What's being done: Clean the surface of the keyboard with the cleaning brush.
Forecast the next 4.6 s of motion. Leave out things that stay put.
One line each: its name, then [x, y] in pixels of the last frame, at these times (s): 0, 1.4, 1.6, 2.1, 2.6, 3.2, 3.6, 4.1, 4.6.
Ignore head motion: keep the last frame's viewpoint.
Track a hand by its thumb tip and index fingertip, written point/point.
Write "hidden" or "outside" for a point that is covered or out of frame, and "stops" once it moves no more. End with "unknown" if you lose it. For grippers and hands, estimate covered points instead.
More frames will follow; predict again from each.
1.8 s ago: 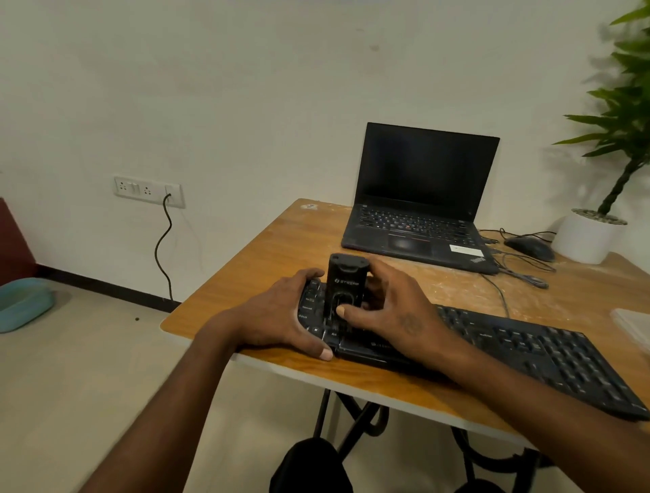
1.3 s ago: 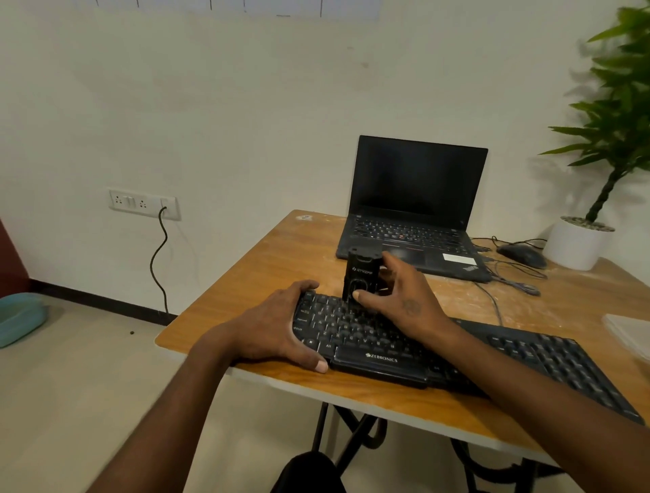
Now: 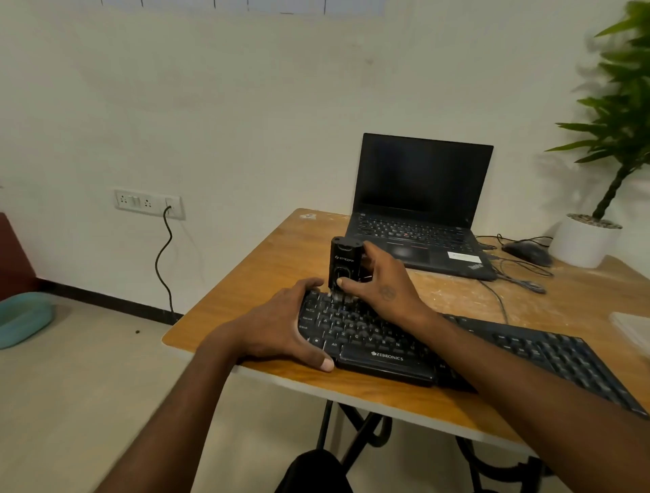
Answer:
black cleaning brush: [345, 267] [323, 267] [308, 285] [373, 302] [357, 313] [353, 320] [340, 315] [313, 309] [311, 307]
left hand: [328, 366]/[326, 278] [318, 363]/[317, 259] [318, 359]/[317, 265] [307, 365]/[311, 264] [304, 362]/[310, 269] [307, 363]/[312, 272] [305, 362]/[312, 272] [303, 358]/[314, 285] [305, 359]/[314, 285]
right hand: [339, 281]/[345, 252] [317, 278]/[323, 246] [303, 296]/[311, 262] [362, 319]/[377, 280] [347, 330]/[357, 292] [343, 331]/[348, 288] [335, 347]/[343, 293] [313, 343]/[319, 287] [310, 341]/[318, 286]

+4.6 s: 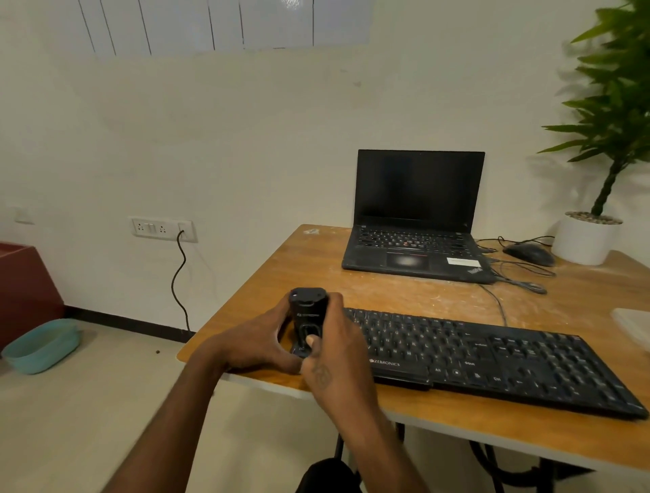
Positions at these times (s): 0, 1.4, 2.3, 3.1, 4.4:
black cleaning brush: [309, 319] [345, 293] [334, 285] [390, 289] [388, 336]
left hand: [308, 369]/[313, 299] [306, 372]/[311, 287] [306, 372]/[308, 287] [305, 371]/[308, 291] [312, 370]/[315, 292]
right hand: [309, 351]/[314, 300] [337, 313]/[354, 273] [333, 302]/[345, 269] [386, 306]/[399, 274] [387, 366]/[393, 311]

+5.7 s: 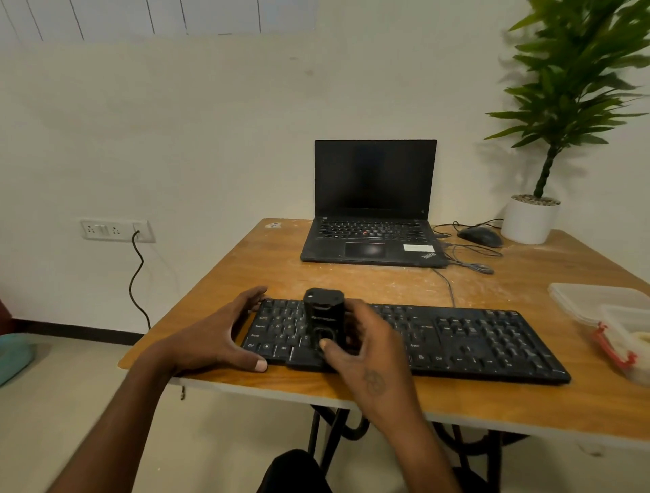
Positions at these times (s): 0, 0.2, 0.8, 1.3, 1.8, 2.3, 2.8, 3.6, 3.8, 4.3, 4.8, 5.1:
black cleaning brush: [325, 320] [310, 326] [367, 328] [388, 329] [406, 329] [414, 326] [421, 327] [464, 331] [493, 331] [516, 335] [526, 334] [485, 335]
right hand: [323, 338]/[324, 301] [311, 341]/[307, 303] [371, 355]/[366, 315] [391, 355]/[390, 310] [411, 356]/[408, 310] [418, 358]/[413, 310] [425, 356]/[422, 314] [455, 352]/[459, 318] [485, 355]/[486, 314] [509, 360]/[508, 315] [520, 360]/[519, 318] [490, 362]/[483, 313]

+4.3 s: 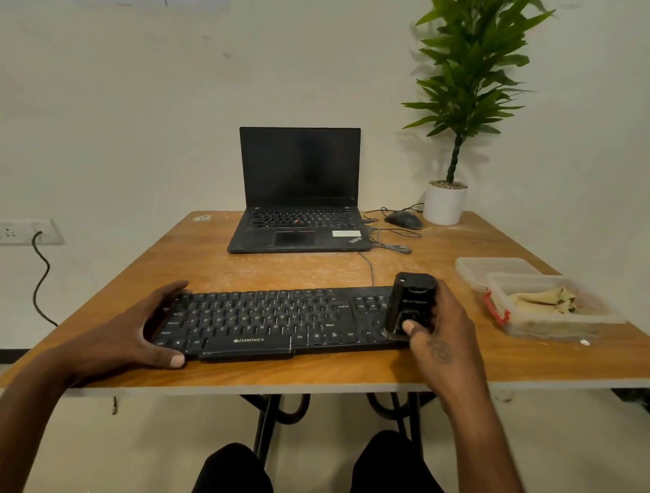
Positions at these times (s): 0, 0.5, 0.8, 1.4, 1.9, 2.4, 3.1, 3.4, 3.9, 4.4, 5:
black cleaning brush: [411, 305] [420, 303] [389, 308] [405, 305] [413, 297] [381, 299] [339, 302] [334, 299] [332, 298] [294, 301] [237, 303]
right hand: [408, 328]/[402, 287] [417, 327]/[413, 289] [393, 333]/[386, 288] [416, 336]/[401, 291] [425, 327]/[409, 283] [389, 325]/[382, 283] [347, 328]/[338, 288] [339, 327]/[332, 287] [335, 325]/[335, 278] [301, 329]/[291, 290] [247, 331]/[234, 295]

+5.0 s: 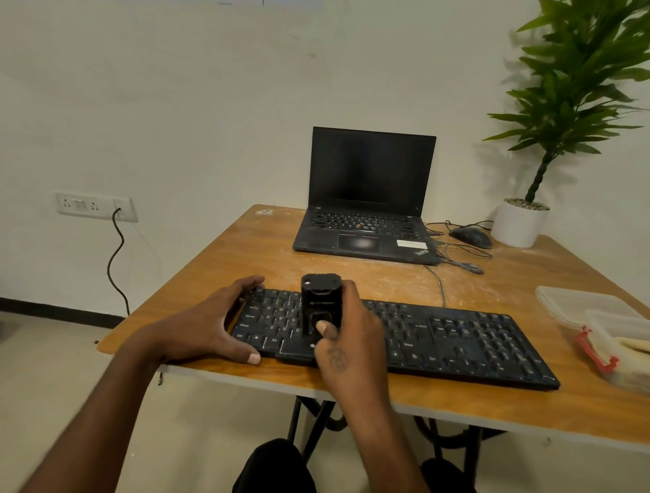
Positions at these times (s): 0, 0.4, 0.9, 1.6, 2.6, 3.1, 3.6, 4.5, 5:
black cleaning brush: [322, 305] [318, 301] [295, 291] [349, 291] [409, 304] [422, 308] [467, 311] [515, 317] [492, 312]
left hand: [256, 362]/[266, 278] [257, 362]/[266, 276] [257, 362]/[266, 276] [256, 362]/[265, 276] [255, 364]/[266, 278] [255, 364]/[265, 279] [251, 366]/[265, 279] [225, 366]/[240, 292] unknown
right hand: [329, 335]/[320, 297] [320, 324]/[318, 291] [292, 306]/[297, 274] [347, 310]/[350, 279] [408, 329]/[412, 284] [424, 337]/[422, 293] [463, 334]/[470, 290] [515, 344]/[520, 300] [499, 341]/[495, 297]

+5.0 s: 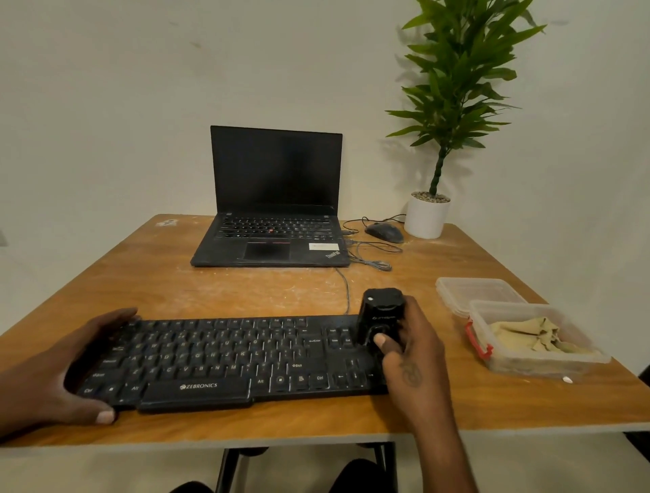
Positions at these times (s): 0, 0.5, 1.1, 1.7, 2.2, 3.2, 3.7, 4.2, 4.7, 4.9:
black cleaning brush: [380, 318] [338, 312] [274, 317] [210, 314] [146, 313] [158, 299] [197, 301] [184, 304] [204, 307] [262, 302]
right hand: [388, 347]/[379, 304] [338, 335]/[335, 292] [284, 345]/[272, 309] [212, 338]/[209, 307] [137, 333]/[144, 301] [148, 315]/[161, 272] [190, 319]/[199, 281] [179, 321]/[190, 283] [200, 322]/[206, 282] [255, 320]/[262, 280]

